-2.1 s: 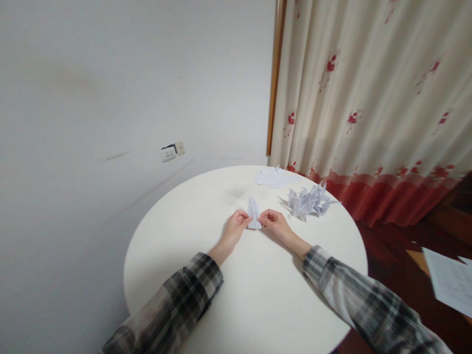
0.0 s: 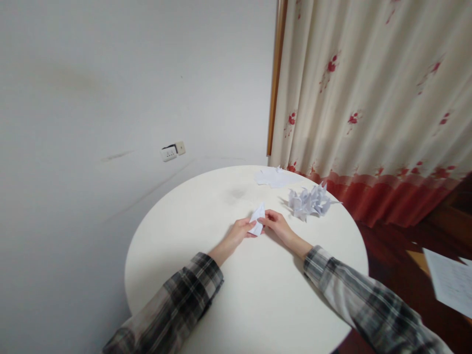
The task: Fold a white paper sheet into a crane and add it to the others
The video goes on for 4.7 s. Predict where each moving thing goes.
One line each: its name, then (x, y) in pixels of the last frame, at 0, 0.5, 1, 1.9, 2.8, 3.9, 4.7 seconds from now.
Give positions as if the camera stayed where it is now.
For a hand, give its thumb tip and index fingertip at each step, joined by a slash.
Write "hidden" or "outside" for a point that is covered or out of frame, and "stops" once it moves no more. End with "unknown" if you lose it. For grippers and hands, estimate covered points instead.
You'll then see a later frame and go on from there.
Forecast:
white folded paper crane: (257, 220) (258, 221) (262, 224) (262, 229) (264, 229) (264, 228) (257, 219)
left hand: (259, 221)/(262, 225) (263, 228)/(263, 227) (265, 234)/(267, 229) (268, 235)/(268, 235) (267, 235)/(269, 234) (268, 236)/(271, 235) (255, 217)/(258, 221)
right hand: (260, 219)/(260, 219) (259, 221)/(260, 222) (255, 225)/(255, 229) (263, 214)/(256, 218) (266, 211)/(258, 213) (268, 209)/(257, 217) (268, 209)/(261, 210)

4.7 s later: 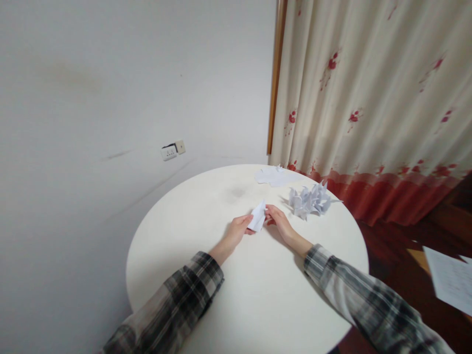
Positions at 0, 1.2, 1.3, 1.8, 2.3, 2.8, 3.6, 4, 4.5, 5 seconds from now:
left hand: (255, 216)/(258, 220) (258, 219)/(258, 219) (258, 218)/(258, 218) (253, 218)/(251, 215) (255, 217)/(252, 214) (253, 217)/(251, 215) (252, 222)/(248, 218) (254, 224)/(255, 222) (254, 226)/(255, 222) (250, 221)/(252, 221)
right hand: (268, 208)/(261, 209) (261, 219)/(264, 216) (261, 219)/(264, 215) (260, 219)/(264, 216) (261, 216)/(263, 213) (264, 215)/(263, 216) stops

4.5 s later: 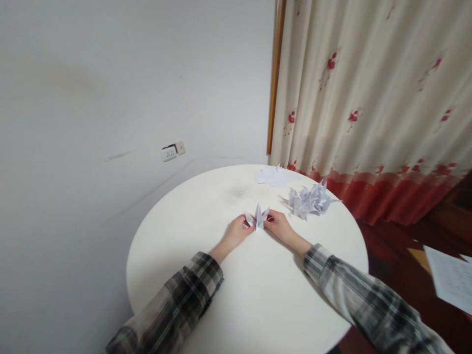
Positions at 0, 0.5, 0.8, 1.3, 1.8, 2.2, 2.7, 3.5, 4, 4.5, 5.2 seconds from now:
left hand: (254, 226)/(255, 222) (250, 221)/(252, 221) (250, 220)/(251, 220) (249, 221)/(251, 218) (255, 218)/(256, 216) (252, 222)/(256, 218) (254, 221)/(254, 222) (249, 218)/(248, 219) (249, 212)/(247, 212) (254, 216)/(253, 213) (252, 224)/(254, 222)
right hand: (262, 221)/(261, 221) (263, 218)/(263, 219) (263, 215)/(264, 217) (262, 215)/(260, 217) (263, 215)/(260, 218) (261, 218)/(260, 213) (259, 220)/(259, 221) (262, 215)/(263, 219) (265, 212)/(265, 214) (264, 213)/(266, 217) (263, 222)/(264, 223)

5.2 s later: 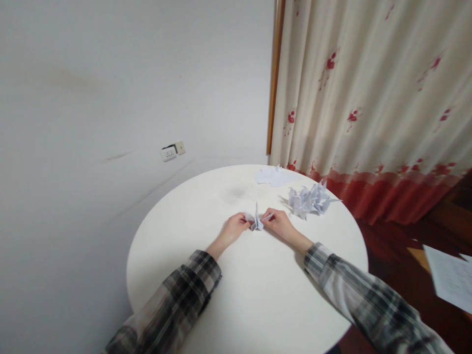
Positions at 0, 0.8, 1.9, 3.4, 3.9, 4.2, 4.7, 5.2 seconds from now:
left hand: (251, 224)/(253, 222) (250, 227)/(249, 226) (250, 228)/(250, 226) (259, 218)/(256, 222) (257, 216)/(258, 219) (257, 216)/(258, 219) (257, 218)/(260, 214) (255, 219)/(258, 219)

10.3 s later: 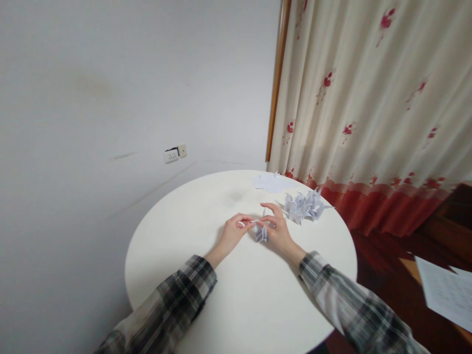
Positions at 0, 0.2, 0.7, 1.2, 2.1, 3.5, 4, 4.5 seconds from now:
white folded paper crane: (260, 232) (260, 232) (259, 232) (254, 224) stops
left hand: (254, 223)/(254, 222) (254, 224)/(253, 223) (252, 222)/(251, 224) (249, 223)/(249, 223) (250, 228)/(250, 227) (251, 228)/(249, 229) (242, 217)/(241, 218) (248, 226)/(248, 220)
right hand: (259, 222)/(257, 224) (259, 222)/(257, 224) (258, 223)/(256, 224) (261, 220)/(264, 201) (260, 227)/(262, 227) (260, 227)/(263, 228) (270, 213)/(264, 223) (260, 223)/(260, 221)

